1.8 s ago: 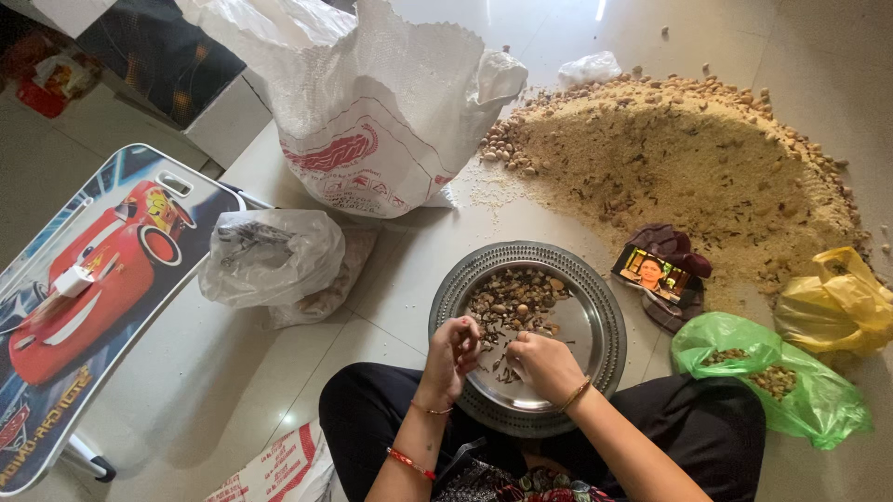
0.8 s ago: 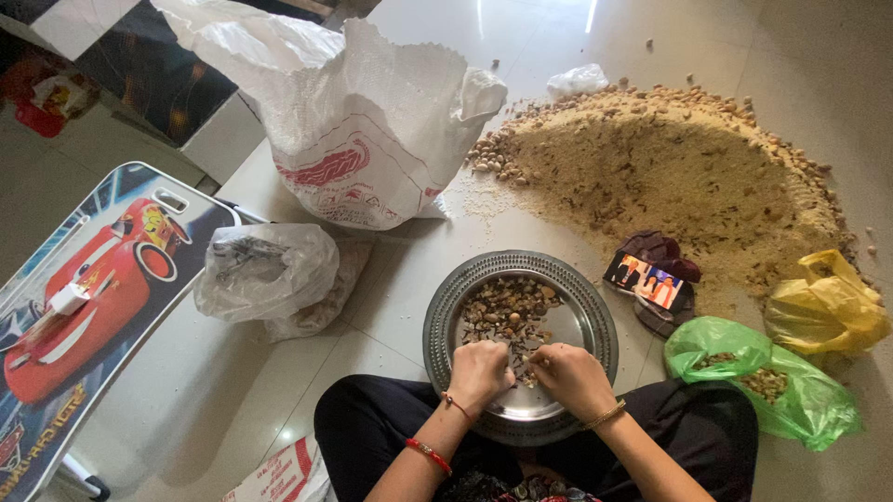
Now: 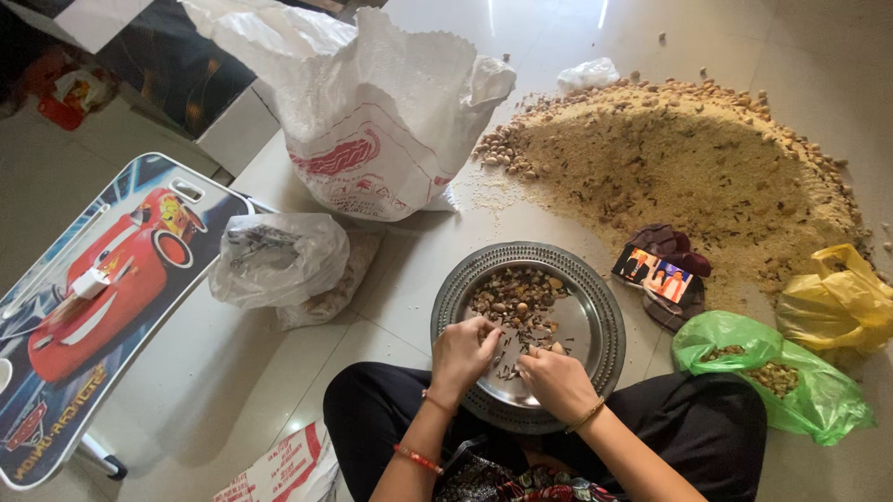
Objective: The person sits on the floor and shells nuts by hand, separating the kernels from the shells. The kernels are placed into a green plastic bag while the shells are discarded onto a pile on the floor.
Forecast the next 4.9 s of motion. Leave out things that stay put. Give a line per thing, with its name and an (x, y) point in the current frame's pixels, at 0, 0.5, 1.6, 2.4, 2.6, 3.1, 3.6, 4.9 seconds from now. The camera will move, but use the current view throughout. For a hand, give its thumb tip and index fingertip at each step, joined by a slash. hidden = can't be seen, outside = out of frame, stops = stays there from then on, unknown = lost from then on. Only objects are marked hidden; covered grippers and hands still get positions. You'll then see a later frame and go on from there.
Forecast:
left hand: (496, 331)/(493, 334) (526, 395)/(531, 392) (525, 366)/(518, 367) (532, 354)/(532, 351) (545, 362)/(541, 362) (502, 330)/(508, 339) (526, 357)/(523, 356) (526, 348)/(523, 346)
right hand: (522, 373)/(527, 371) (558, 349)/(549, 347) (532, 364)/(541, 365) (556, 347)/(554, 351) (569, 337)/(565, 347) (549, 355)/(556, 353) (581, 332)/(574, 335) (556, 354)/(568, 359)

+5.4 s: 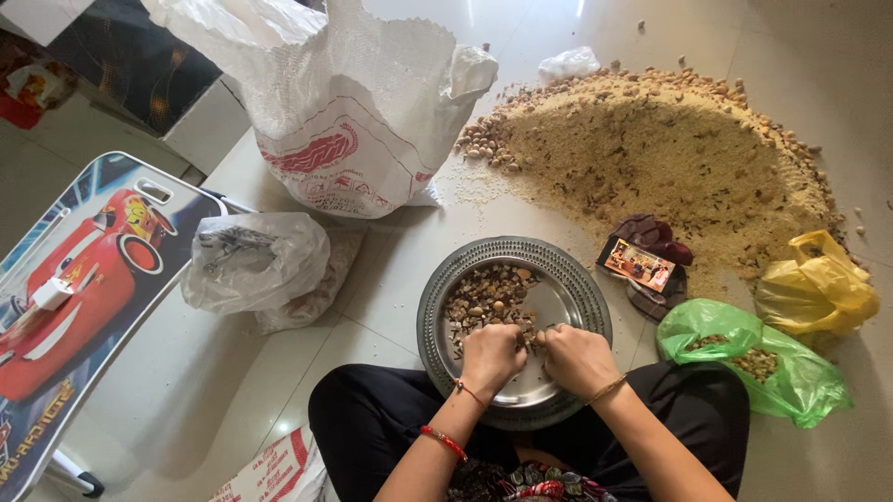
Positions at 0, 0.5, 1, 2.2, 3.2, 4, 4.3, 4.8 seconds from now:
left hand: (522, 348)/(516, 344) (491, 317)/(503, 327) (526, 354)/(526, 353) (507, 339)/(503, 337) (528, 336)/(528, 333) (533, 349)/(530, 343) (525, 349)/(527, 341) (528, 348)/(532, 348)
right hand: (546, 344)/(551, 346) (583, 316)/(575, 320) (546, 339)/(548, 340) (530, 351)/(534, 349) (566, 312)/(564, 312) (538, 324)/(536, 322) (550, 312)/(552, 319) (561, 310)/(557, 313)

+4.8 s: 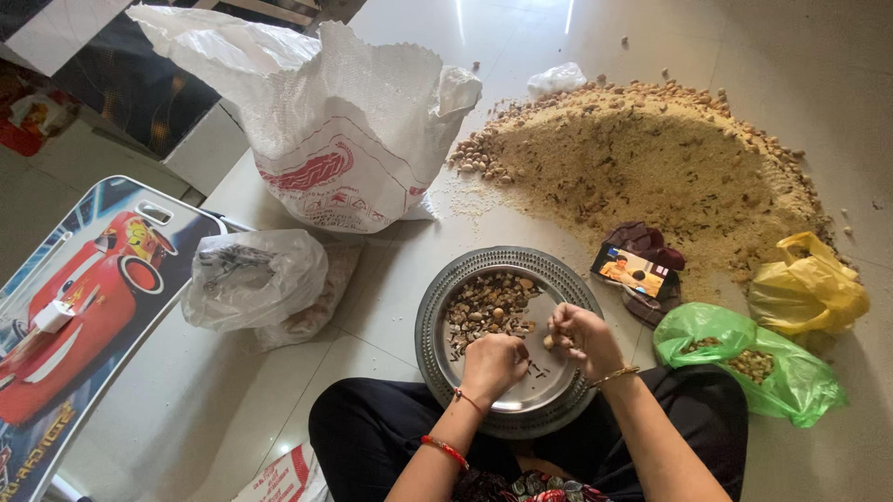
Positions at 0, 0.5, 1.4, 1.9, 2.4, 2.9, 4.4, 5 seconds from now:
handful of small nut kernels: hidden (476, 340) (477, 331) (495, 336) (514, 340) (533, 345) (797, 341) hidden
left hand: (522, 358)/(525, 358) (466, 314)/(473, 334) (483, 311)/(487, 318) (506, 330)/(505, 324) (510, 329)/(508, 327) (483, 314)/(501, 327) (465, 312)/(486, 314) (490, 349)/(484, 346)
right hand: (553, 319)/(549, 323) (530, 331)/(533, 327) (524, 334)/(525, 334) (524, 322)/(527, 318) (570, 306)/(560, 308) (549, 322)/(526, 311) (779, 328)/(782, 314) (513, 341)/(509, 341)

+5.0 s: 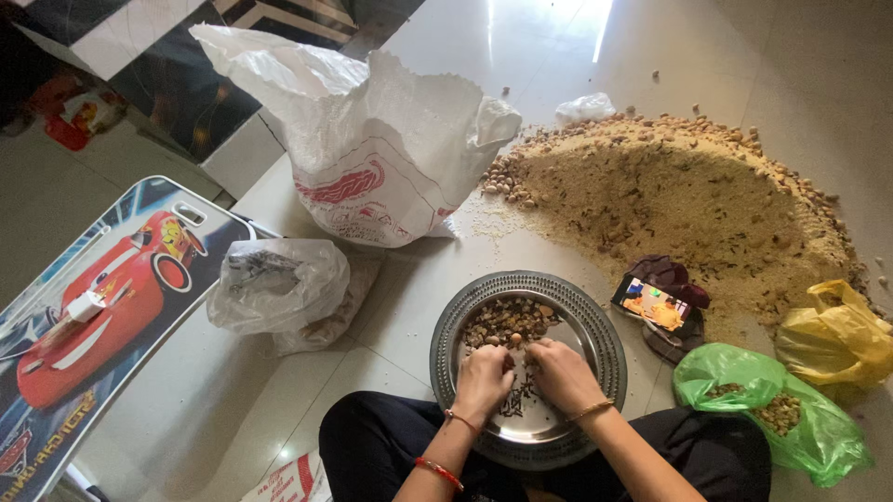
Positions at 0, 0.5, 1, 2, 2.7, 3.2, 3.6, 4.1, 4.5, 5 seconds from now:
left hand: (509, 367)/(504, 364) (506, 364)/(501, 364) (480, 340)/(478, 339) (486, 381)/(482, 379) (470, 343)/(472, 352) (496, 375)/(497, 366) (513, 377)/(508, 375) (530, 361)/(530, 360) (540, 351)/(546, 352) (531, 362)/(529, 371)
right hand: (533, 361)/(530, 361) (529, 363)/(534, 362) (517, 371)/(524, 367) (514, 381)/(517, 377) (513, 377)/(512, 372) (518, 376)/(518, 369) (549, 358)/(544, 352) (540, 370)/(538, 361) (567, 343)/(565, 339) (586, 338)/(593, 321)

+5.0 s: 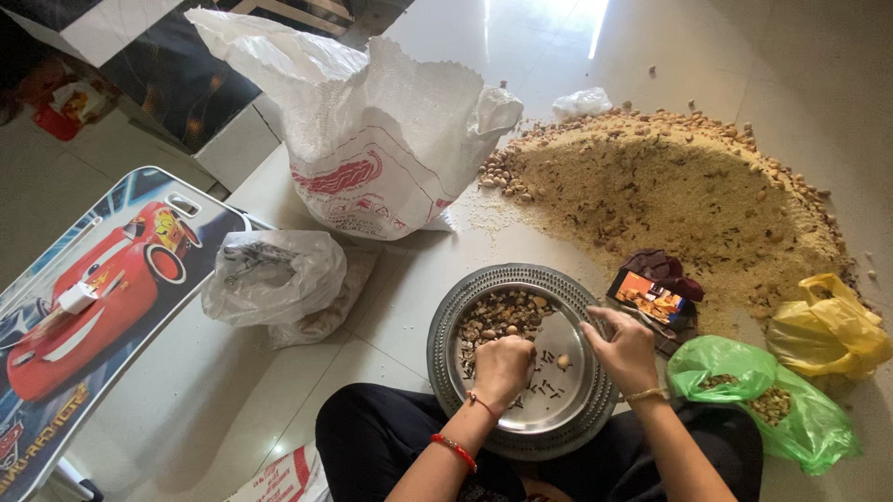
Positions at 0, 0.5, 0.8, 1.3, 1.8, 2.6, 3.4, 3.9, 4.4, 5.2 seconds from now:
left hand: (530, 351)/(528, 360) (478, 332)/(475, 332) (470, 354)/(466, 353) (489, 366)/(485, 365) (461, 338)/(474, 328) (431, 327)/(443, 336) (508, 353)/(506, 350) (501, 329)/(504, 337) (507, 348)/(510, 347) (511, 364)/(508, 358)
right hand: (584, 327)/(591, 310) (544, 363)/(546, 361) (507, 360)/(502, 359) (504, 364)/(513, 359) (517, 329)/(499, 334) (530, 361)/(526, 348) (520, 355)/(520, 352) (537, 347)/(539, 346) (521, 356)/(526, 352) (522, 362)/(529, 358)

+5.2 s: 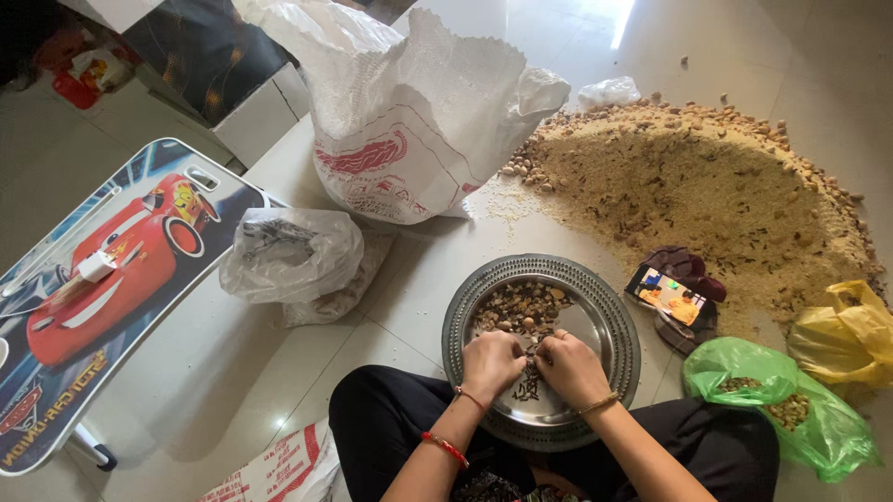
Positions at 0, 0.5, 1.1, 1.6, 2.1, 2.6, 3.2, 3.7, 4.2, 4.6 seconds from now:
handful of small nut kernels: hidden hidden hidden hidden (460, 340) (466, 329) (504, 333) (541, 336) (598, 355) (613, 356)
left hand: (524, 358)/(522, 352) (525, 338)/(525, 340) (478, 319)/(482, 320) (474, 344)/(472, 344) (456, 322)/(459, 326) (435, 307)/(468, 297) (482, 316)/(512, 303) (519, 315)/(554, 301) (563, 339)/(583, 292) (559, 319)/(589, 312)
right hand: (536, 357)/(543, 354) (557, 333)/(557, 334) (538, 356)/(541, 353) (534, 361)/(538, 361) (491, 360)/(499, 354) (491, 360)/(496, 351) (531, 329)/(500, 305) (591, 321)/(561, 305) (628, 337)/(591, 316) (660, 344)/(609, 318)

